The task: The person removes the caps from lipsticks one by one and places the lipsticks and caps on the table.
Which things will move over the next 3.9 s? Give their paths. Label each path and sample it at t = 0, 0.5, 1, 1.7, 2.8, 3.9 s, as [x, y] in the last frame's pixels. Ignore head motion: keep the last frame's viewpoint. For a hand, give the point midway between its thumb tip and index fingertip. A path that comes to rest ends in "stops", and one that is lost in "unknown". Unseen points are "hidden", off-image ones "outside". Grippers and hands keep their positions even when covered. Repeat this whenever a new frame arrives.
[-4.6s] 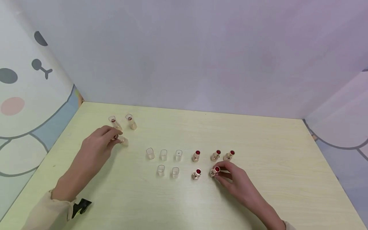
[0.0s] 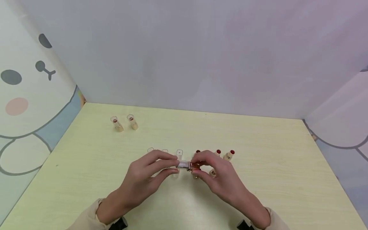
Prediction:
red lipstick in gold tube: [189, 166] [192, 166] [194, 167] [196, 167] [208, 162] [227, 163]
clear lipstick cap: [175, 165] [170, 162] [154, 161] [143, 161] [148, 169] [149, 168]
left hand: [177, 170] [167, 166] [151, 164] [144, 165] [149, 172] [150, 170]
right hand: [192, 173] [197, 171] [197, 171] [199, 172] [207, 168] [226, 169]

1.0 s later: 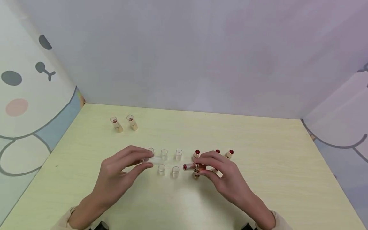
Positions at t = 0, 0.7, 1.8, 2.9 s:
red lipstick in gold tube: [193, 167] [196, 167] [207, 162] [226, 162]
clear lipstick cap: [154, 160] [143, 161] [148, 168] [149, 168]
left hand: [151, 164] [143, 164] [148, 172] [150, 170]
right hand: [197, 171] [198, 171] [207, 168] [226, 168]

